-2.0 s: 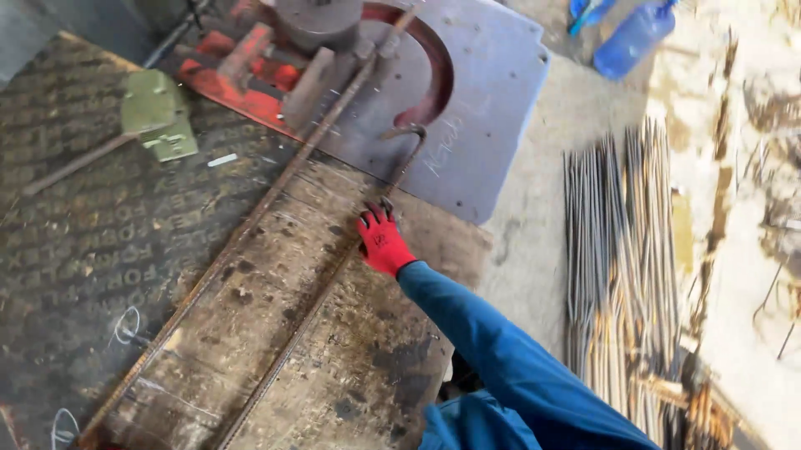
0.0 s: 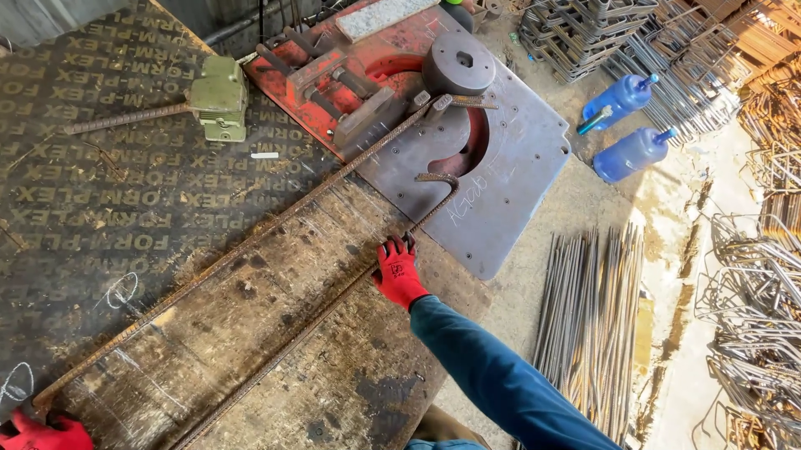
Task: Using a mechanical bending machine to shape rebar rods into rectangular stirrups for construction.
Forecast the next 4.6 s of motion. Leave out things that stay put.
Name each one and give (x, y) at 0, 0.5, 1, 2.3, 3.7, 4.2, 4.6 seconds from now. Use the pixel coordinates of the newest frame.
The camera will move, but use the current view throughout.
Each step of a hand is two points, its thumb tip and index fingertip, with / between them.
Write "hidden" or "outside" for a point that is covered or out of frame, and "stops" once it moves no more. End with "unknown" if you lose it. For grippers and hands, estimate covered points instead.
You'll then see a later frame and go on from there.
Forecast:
bunch of bent rebar stirrups: (257, 238) (256, 238) (254, 242) (266, 231) (287, 217) (298, 222) (336, 183)
left hand: (47, 411)/(3, 406) (51, 411)/(10, 405) (50, 411)/(6, 404) (51, 414)/(16, 414) (114, 449)/outside outside (198, 380)/(188, 381)
right hand: (370, 277)/(378, 248) (372, 278)/(380, 248) (372, 279)/(380, 249) (377, 280)/(386, 251) (307, 286)/(278, 257) (261, 270)/(238, 261) (298, 221)/(276, 211)

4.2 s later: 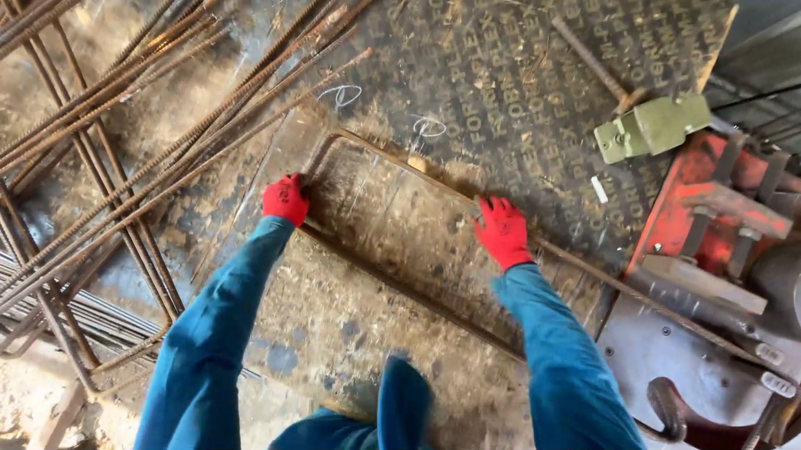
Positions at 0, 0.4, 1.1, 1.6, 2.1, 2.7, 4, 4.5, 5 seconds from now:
bunch of bent rebar stirrups: (541, 243) (603, 272) (575, 235) (574, 255) (556, 233) (508, 219) (578, 243) (588, 265) (622, 260)
left hand: (310, 187)/(301, 181) (369, 205)/(366, 196) (367, 211)/(362, 207) (374, 206)/(366, 205) (369, 203)/(369, 204) (380, 224)/(395, 207) (390, 215)/(395, 197) (388, 205)/(378, 195) (390, 199)/(381, 189)
right hand: (477, 222)/(480, 200) (539, 240)/(542, 216) (481, 224)/(504, 198) (430, 178)/(438, 158) (433, 181)/(438, 160) (418, 173)/(415, 146) (428, 163)/(446, 132) (541, 368)/(562, 348) (561, 368)/(574, 348)

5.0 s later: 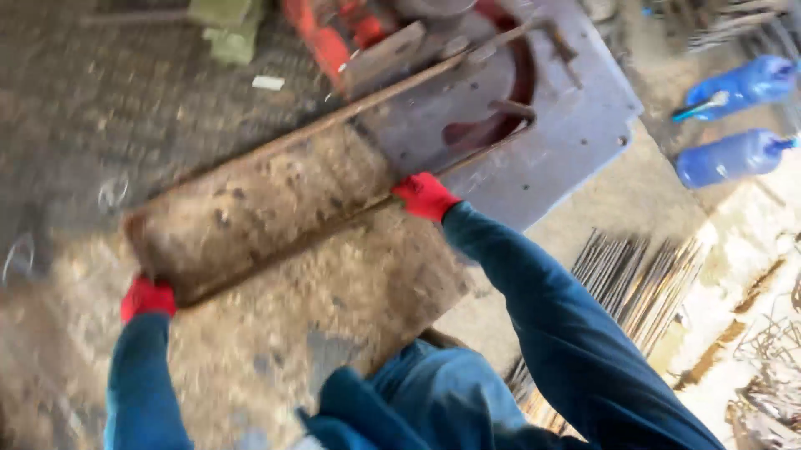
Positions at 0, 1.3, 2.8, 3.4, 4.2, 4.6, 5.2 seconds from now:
bunch of bent rebar stirrups: (332, 120) (348, 117) (353, 111) (378, 106) (383, 90) (367, 97) (359, 106)
left hand: (164, 285)/(155, 287) (175, 272)/(157, 283) (253, 198)/(224, 190) (348, 127)/(352, 110) (351, 113)/(336, 101) (352, 116)/(342, 97) (350, 119)/(341, 108)
right hand: (403, 214)/(393, 195) (377, 214)/(371, 204) (376, 216)/(379, 207) (374, 209)/(375, 206) (373, 192)/(382, 202) (370, 205)/(377, 202) (368, 220)/(374, 208)

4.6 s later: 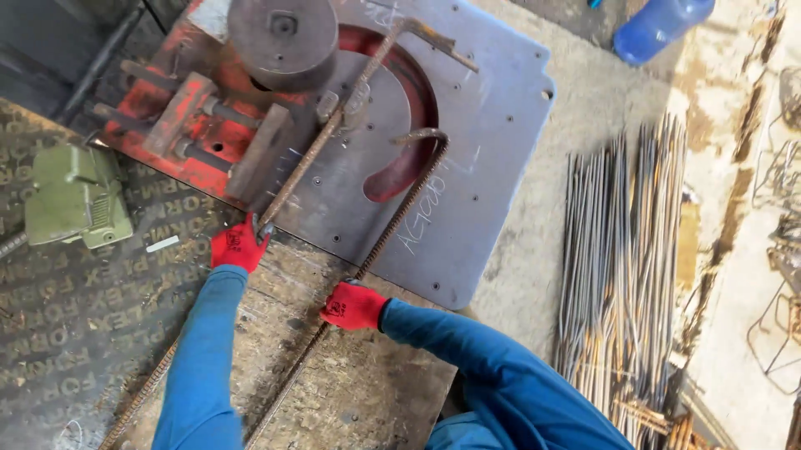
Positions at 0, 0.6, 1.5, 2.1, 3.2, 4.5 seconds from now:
bunch of bent rebar stirrups: (273, 210) (271, 221) (279, 226) (272, 221) (272, 233) (472, 270)
left hand: (269, 235)/(250, 218) (269, 238)/(255, 228) (274, 240)/(262, 229) (274, 236)/(261, 229) (276, 233)/(266, 242) (299, 263)/(282, 247)
right hand: (334, 317)/(338, 312) (339, 330)/(340, 315) (347, 327)/(351, 317) (348, 324)/(351, 312) (360, 259)/(379, 245) (642, 247)/(720, 176)

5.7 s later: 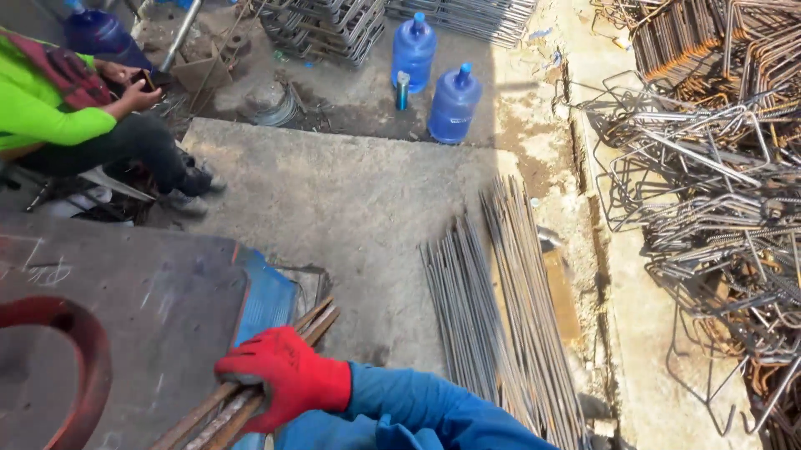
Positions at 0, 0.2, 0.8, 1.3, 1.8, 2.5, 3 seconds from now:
bunch of bent rebar stirrups: (225, 406) (306, 306) (419, 81) outside outside outside outside
right hand: (241, 424)/(223, 380) (343, 286)/(341, 264) (476, 38)/(474, 24) outside outside outside outside

